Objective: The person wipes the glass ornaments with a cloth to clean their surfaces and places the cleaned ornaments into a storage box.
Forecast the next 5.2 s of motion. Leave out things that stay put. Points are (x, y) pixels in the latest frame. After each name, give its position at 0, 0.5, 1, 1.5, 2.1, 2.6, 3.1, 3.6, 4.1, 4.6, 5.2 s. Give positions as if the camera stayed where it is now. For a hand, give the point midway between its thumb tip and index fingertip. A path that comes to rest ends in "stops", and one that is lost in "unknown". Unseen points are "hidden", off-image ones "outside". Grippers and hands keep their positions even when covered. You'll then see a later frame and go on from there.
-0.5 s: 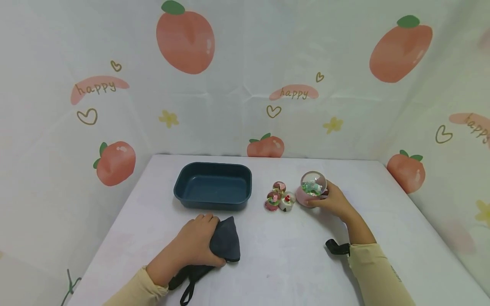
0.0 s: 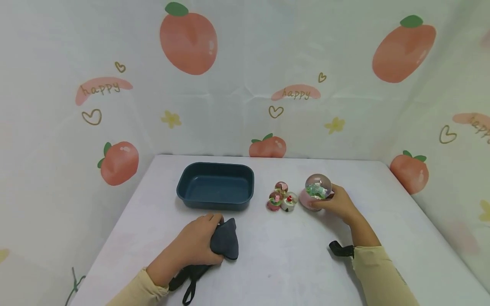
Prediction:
dark grey cloth with hanging loop: (215, 247) (218, 240) (220, 217) (227, 204) (238, 193) (237, 199) (240, 201) (233, 198) stops
large snow globe with pink base: (316, 192) (322, 195) (330, 181) (309, 189) (279, 197) (266, 195) (266, 194) (257, 191) (256, 188) (255, 195) (254, 197)
left hand: (221, 241) (224, 234) (226, 213) (233, 202) (247, 190) (250, 186) (252, 185) (245, 181) (243, 181) (246, 185) (248, 188)
right hand: (313, 197) (319, 201) (326, 186) (306, 193) (277, 204) (263, 199) (262, 196) (257, 188) (264, 183) (262, 194) (263, 201)

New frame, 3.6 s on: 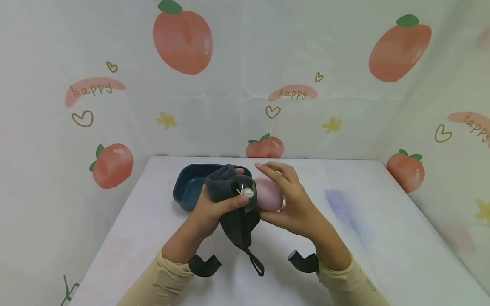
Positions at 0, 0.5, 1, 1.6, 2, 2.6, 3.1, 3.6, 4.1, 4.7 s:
dark grey cloth with hanging loop: (230, 201) (229, 201) (227, 202) (230, 204) (227, 198) (229, 202) (226, 200) (226, 205) (224, 202) (222, 209)
left hand: (243, 183) (241, 183) (243, 187) (246, 191) (243, 188) (247, 197) (243, 194) (247, 200) (244, 196) (244, 203)
right hand: (255, 190) (262, 185) (260, 196) (261, 204) (262, 186) (257, 198) (255, 205) (261, 209) (261, 192) (257, 203)

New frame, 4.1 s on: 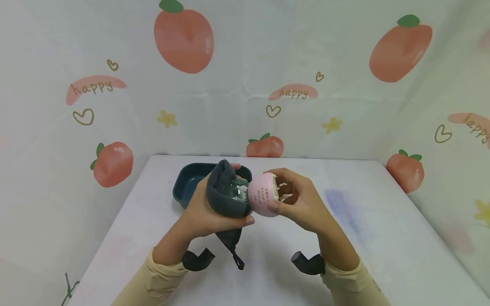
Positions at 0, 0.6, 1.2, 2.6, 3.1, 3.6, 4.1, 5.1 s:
dark grey cloth with hanging loop: (224, 201) (223, 208) (221, 216) (224, 216) (228, 219) (224, 214) (226, 215) (215, 201)
large snow globe with pink base: (251, 195) (250, 200) (251, 214) (252, 211) (257, 218) (255, 206) (256, 209) (267, 193)
left hand: (244, 195) (244, 202) (243, 217) (248, 210) (251, 225) (249, 212) (248, 218) (233, 193)
right hand: (261, 192) (257, 203) (260, 233) (257, 216) (263, 228) (267, 204) (263, 209) (282, 197)

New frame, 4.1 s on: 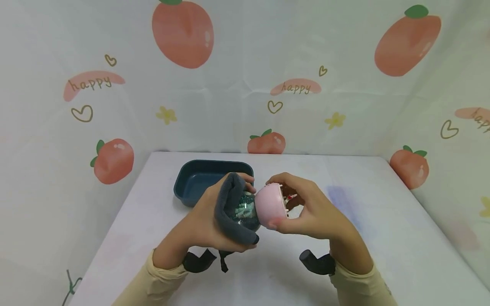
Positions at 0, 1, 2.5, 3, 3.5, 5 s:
dark grey cloth with hanging loop: (227, 214) (217, 200) (226, 199) (227, 197) (226, 198) (224, 201)
large snow globe with pink base: (258, 208) (270, 192) (316, 149) (299, 170) (283, 179) (256, 190)
left hand: (250, 218) (234, 192) (236, 190) (235, 187) (239, 186) (242, 186)
right hand: (265, 208) (285, 196) (318, 154) (298, 169) (285, 169) (259, 186)

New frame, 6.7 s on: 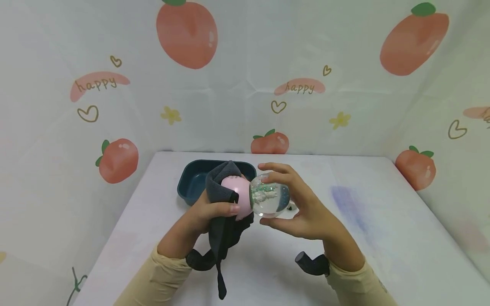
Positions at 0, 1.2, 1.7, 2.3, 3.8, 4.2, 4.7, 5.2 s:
dark grey cloth with hanging loop: (224, 204) (222, 203) (219, 201) (219, 202) (219, 205) (216, 195) (205, 184) (187, 178)
large snow globe with pink base: (255, 196) (256, 194) (252, 192) (254, 194) (254, 187) (260, 180) (272, 168) (255, 169)
left hand: (241, 196) (241, 195) (236, 192) (238, 189) (238, 192) (227, 185) (211, 169) (192, 161)
right hand: (260, 202) (260, 198) (258, 199) (258, 199) (258, 192) (268, 186) (282, 169) (263, 164)

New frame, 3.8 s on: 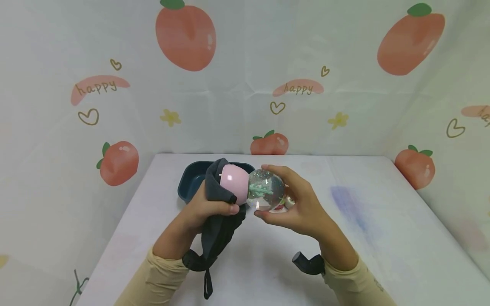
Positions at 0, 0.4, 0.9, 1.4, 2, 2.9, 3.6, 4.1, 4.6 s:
dark grey cloth with hanging loop: (219, 206) (216, 196) (205, 185) (187, 179) (181, 180) (182, 180) (184, 182) (188, 182) (191, 181)
large snow globe with pink base: (253, 187) (257, 180) (269, 168) (254, 170) (231, 172) (226, 176) stops
left hand: (237, 193) (227, 185) (210, 170) (192, 162) (184, 163) (187, 164) (190, 165) (193, 166) (196, 165)
right hand: (258, 193) (267, 186) (281, 170) (262, 165) (234, 164) (228, 168) (236, 167) (270, 174) (290, 185)

